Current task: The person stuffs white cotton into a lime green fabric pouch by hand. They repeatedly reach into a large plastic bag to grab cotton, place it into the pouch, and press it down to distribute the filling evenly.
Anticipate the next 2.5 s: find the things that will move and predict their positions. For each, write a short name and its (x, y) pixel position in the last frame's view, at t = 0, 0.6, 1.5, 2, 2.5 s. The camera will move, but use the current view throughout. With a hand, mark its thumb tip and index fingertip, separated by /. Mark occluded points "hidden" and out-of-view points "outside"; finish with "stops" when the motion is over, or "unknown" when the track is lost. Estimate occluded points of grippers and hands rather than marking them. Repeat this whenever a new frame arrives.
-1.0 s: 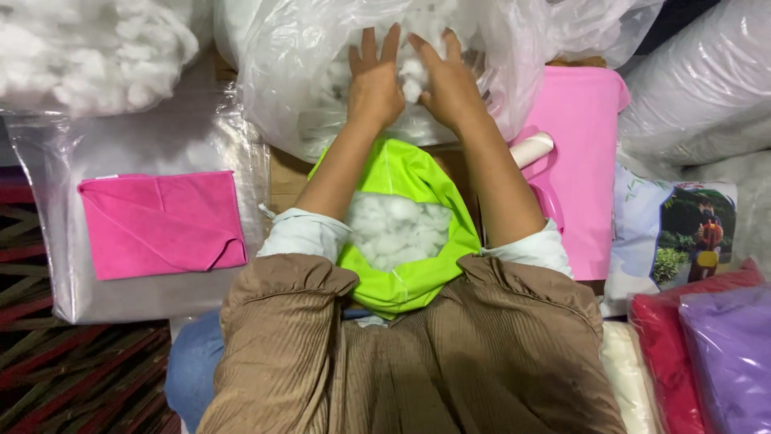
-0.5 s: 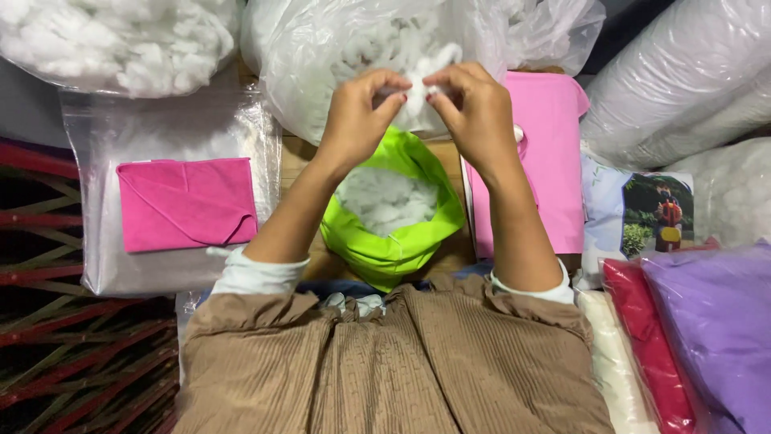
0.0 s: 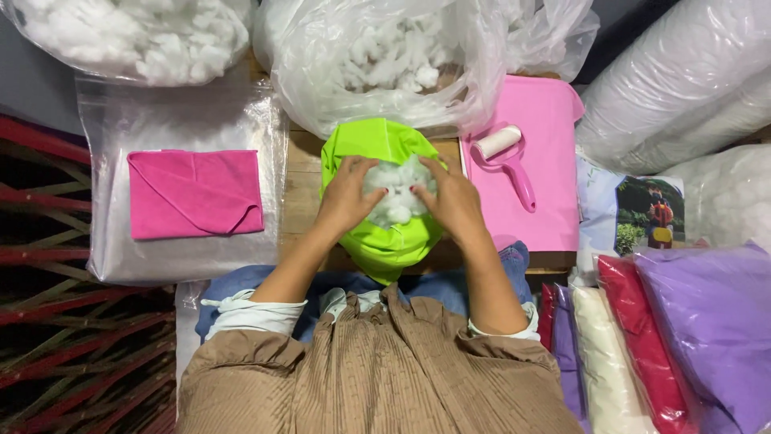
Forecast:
left hand: (382, 191)/(378, 162) (381, 175)/(378, 146) (361, 161)/(360, 149) (378, 157)/(374, 144) (392, 191)/(389, 178)
right hand: (416, 188)/(417, 161) (423, 173)/(424, 146) (416, 161)/(425, 146) (426, 148)/(434, 144) (409, 194)/(407, 177)

